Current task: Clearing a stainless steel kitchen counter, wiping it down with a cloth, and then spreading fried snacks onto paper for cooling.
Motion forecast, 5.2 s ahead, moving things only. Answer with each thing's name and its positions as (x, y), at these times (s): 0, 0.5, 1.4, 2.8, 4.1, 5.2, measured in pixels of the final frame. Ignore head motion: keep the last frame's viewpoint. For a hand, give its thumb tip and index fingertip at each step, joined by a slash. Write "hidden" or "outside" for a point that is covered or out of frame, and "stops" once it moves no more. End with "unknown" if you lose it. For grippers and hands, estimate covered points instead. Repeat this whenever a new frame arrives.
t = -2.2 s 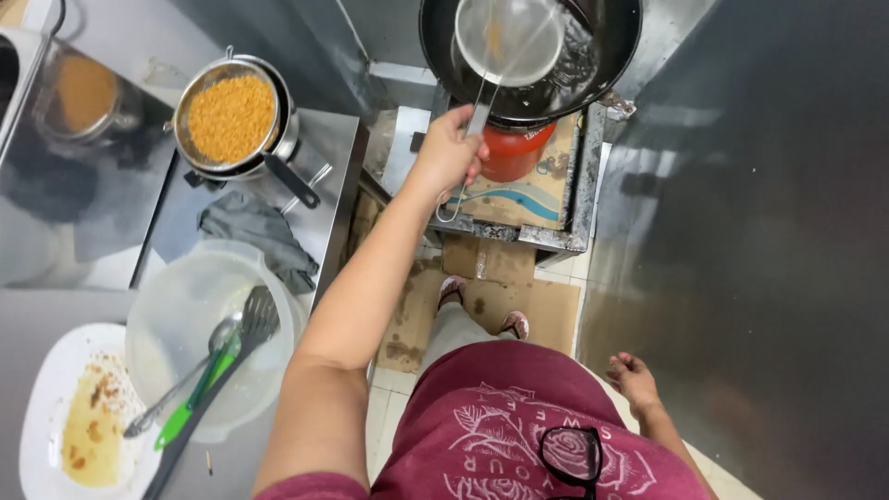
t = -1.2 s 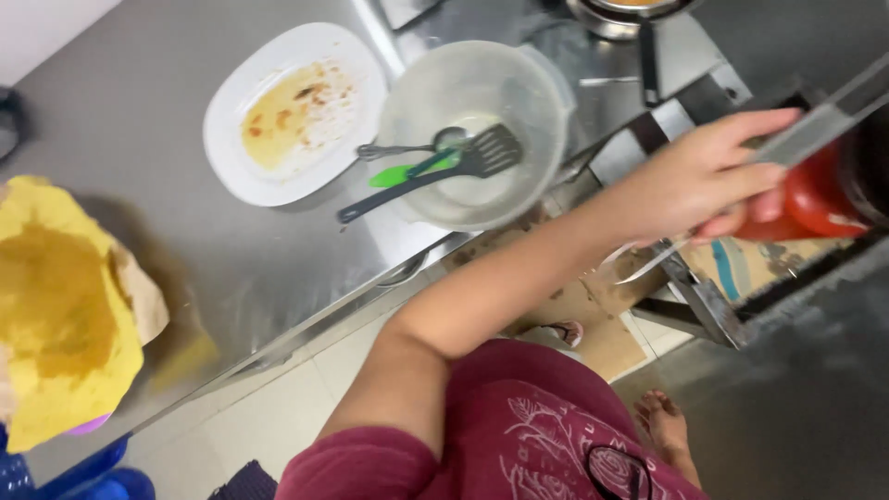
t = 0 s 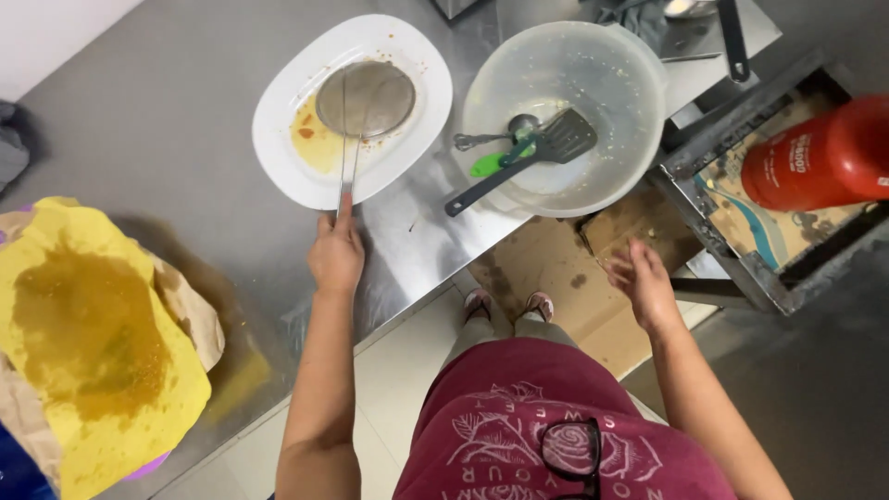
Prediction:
wire-handled mesh skimmer: (363, 107) (354, 121) (354, 121) (244, 92) (257, 211) (257, 211)
translucent plastic mixing bowl: (561, 119) (549, 126) (555, 149) (369, 73) (257, 76) (257, 76)
oily white plate: (353, 111) (353, 111) (359, 114) (302, 120) stops
plain gray wiping cloth: (632, 17) (632, 17) (632, 17) (632, 17) (599, 75) (454, 89)
left hand: (348, 225)/(348, 194) (506, 193)/(490, 134) (308, 204)/(310, 205) (291, 207)/(300, 196) (242, 207)/(243, 204) (163, 238)/(108, 223)
right hand: (636, 243)/(632, 240) (592, 186)/(644, 142) (622, 204)/(639, 145) (444, 117)/(468, 67) (604, 105)/(619, 71) (480, 126)/(461, 86)

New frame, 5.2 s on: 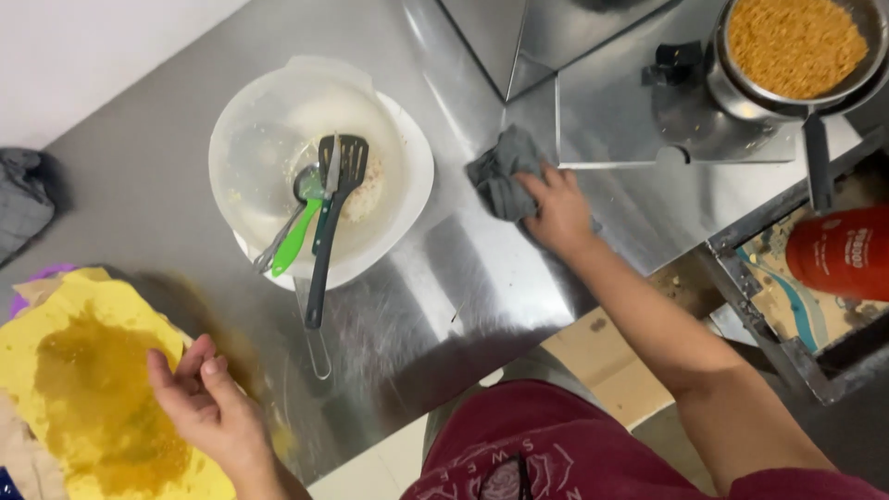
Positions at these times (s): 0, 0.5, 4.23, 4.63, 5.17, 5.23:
plain gray wiping cloth: (507, 174) (581, 226) (483, 279) stops
left hand: (208, 366)/(152, 355) (128, 437)/(67, 434) (271, 274)/(230, 261) (293, 282)/(252, 267) (328, 305)/(291, 289) (329, 307)/(293, 291)
right hand: (531, 216)/(515, 174) (591, 265)/(598, 219) unknown

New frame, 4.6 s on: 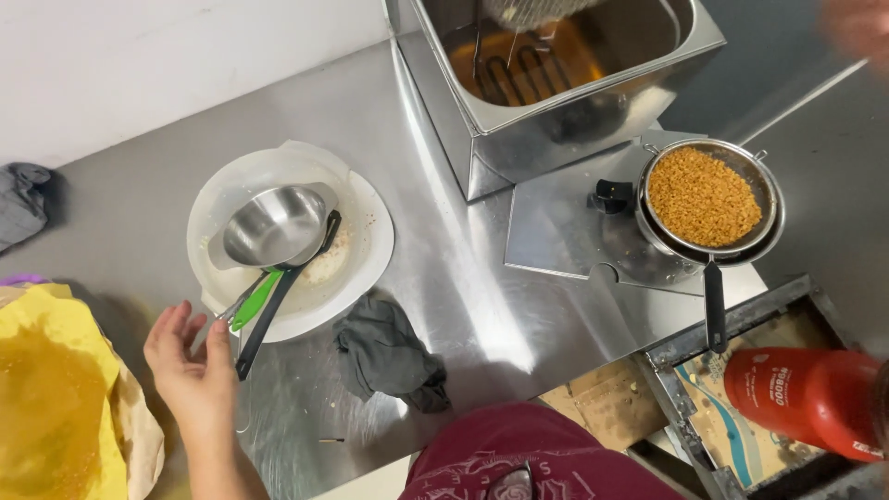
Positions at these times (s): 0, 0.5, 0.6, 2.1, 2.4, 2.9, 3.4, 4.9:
wire deep fryer basket: (539, 11) (547, 41) (549, 39) hidden (551, 61) (554, 61) (554, 57) (515, 77)
left hand: (218, 326)/(185, 306) (246, 352)/(218, 331) (247, 354)/(219, 334) (270, 338)/(240, 311) (269, 340)/(238, 313) (271, 345)/(241, 320) (283, 346)/(254, 320) (286, 344)/(258, 313)

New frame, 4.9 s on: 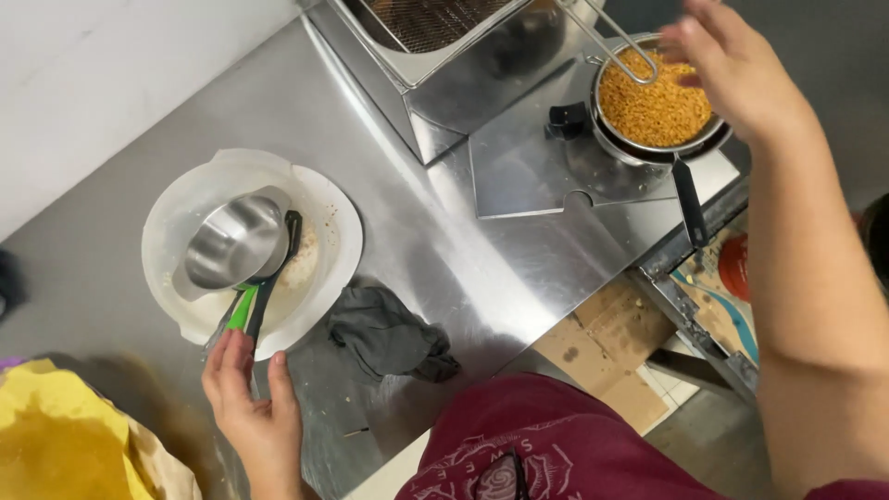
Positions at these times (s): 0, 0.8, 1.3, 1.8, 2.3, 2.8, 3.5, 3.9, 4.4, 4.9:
black-handled strainer of fried snacks: (656, 97) (666, 104) (690, 73) (679, 87) (678, 90) (543, 178) (404, 283) (402, 300) (412, 286) (415, 283)
large steel mixing bowl: (658, 111) (658, 111) (659, 110) (659, 112) (657, 111) (658, 130) (447, 276) (425, 288) stops
steel fryer lid with black knob: (563, 142) (563, 142) (563, 142) (563, 142) (563, 142) (563, 142) (563, 142) (563, 142) (557, 146) (574, 157)
left hand: (275, 357)/(237, 334) (626, 229)/(599, 201) (635, 174)/(610, 161) (625, 181)/(605, 170) (620, 194)/(599, 181) (509, 294)/(491, 279) (412, 390)/(391, 371) (407, 400)/(389, 381) (422, 386)/(406, 373) (426, 386)/(411, 375)
right hand: (679, 34)/(678, 23) (630, 211)/(626, 202) (703, 160)/(710, 152) (708, 153)/(707, 145) (692, 152)/(714, 129) (687, 175)/(722, 137) (506, 289)/(518, 248) (543, 247)/(558, 233) (567, 142)/(564, 104) (571, 158)/(564, 128)

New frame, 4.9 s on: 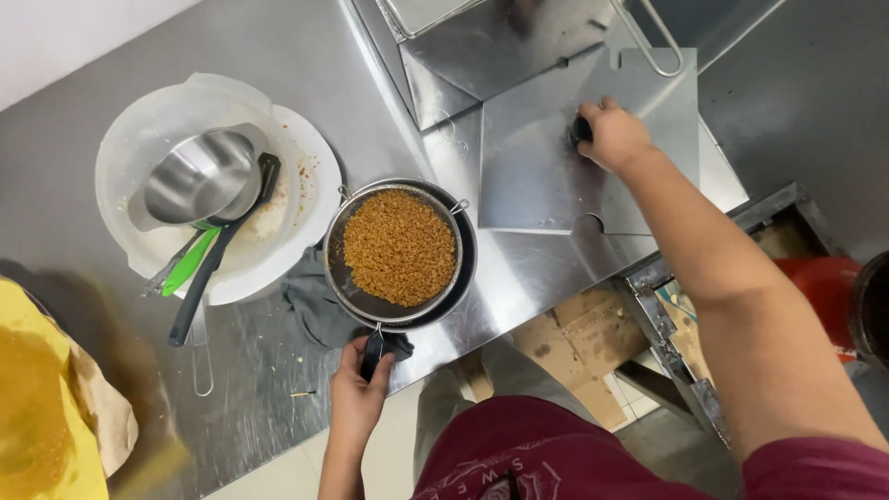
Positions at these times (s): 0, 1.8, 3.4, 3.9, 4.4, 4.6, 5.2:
plain gray wiping cloth: (320, 303) (320, 303) (298, 316) (56, 185) outside outside outside
wire deep fryer basket: (646, 35) (646, 35) (646, 35) (646, 35) (646, 35) (563, 28) (553, 43)
steel fryer lid with black knob: (586, 146) outside outside stops
left hand: (389, 357)/(376, 343) (340, 362)/(307, 338) (298, 350)/(277, 332) (51, 269)/outside outside outside outside
right hand: (583, 148)/(582, 114) outside unknown

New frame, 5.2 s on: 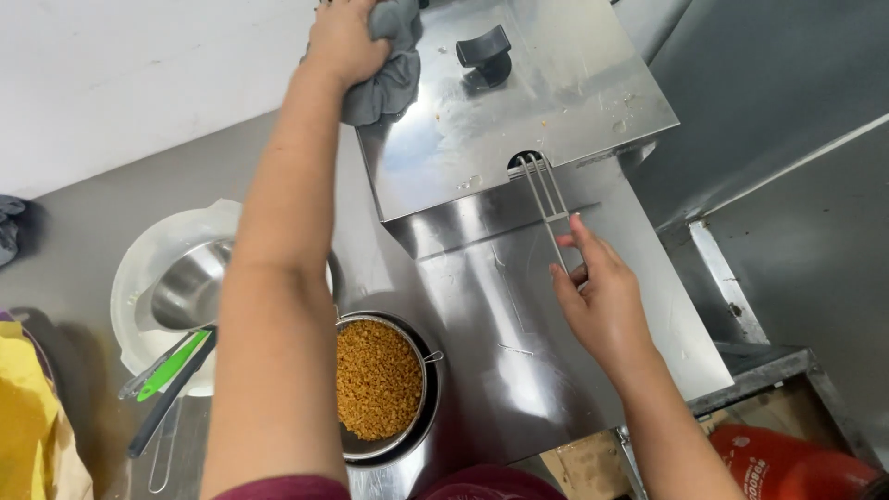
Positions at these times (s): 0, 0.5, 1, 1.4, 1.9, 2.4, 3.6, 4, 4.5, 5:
plain gray wiping cloth: (378, 62) (413, 104) (463, 202) (512, 99) (535, 70) (555, 45) (678, 163) (678, 267) (583, 350) (590, 346)
wire deep fryer basket: (549, 206) (553, 209) (561, 219) (562, 214) (564, 205) (559, 205) (549, 195) (563, 243) stops
left hand: (379, 43)/(386, 5) (441, 118)/(460, 72) (478, 207)/(519, 168) (527, 97)/(560, 65) unknown
right hand: (559, 270)/(571, 216) (560, 270)/(572, 220) (561, 266)/(578, 216) (560, 274)/(571, 219) (559, 284)/(583, 219) (557, 284)/(569, 227) (570, 286)/(580, 233) (595, 384)/(596, 355) (555, 412)/(565, 388) (551, 346)/(605, 298)

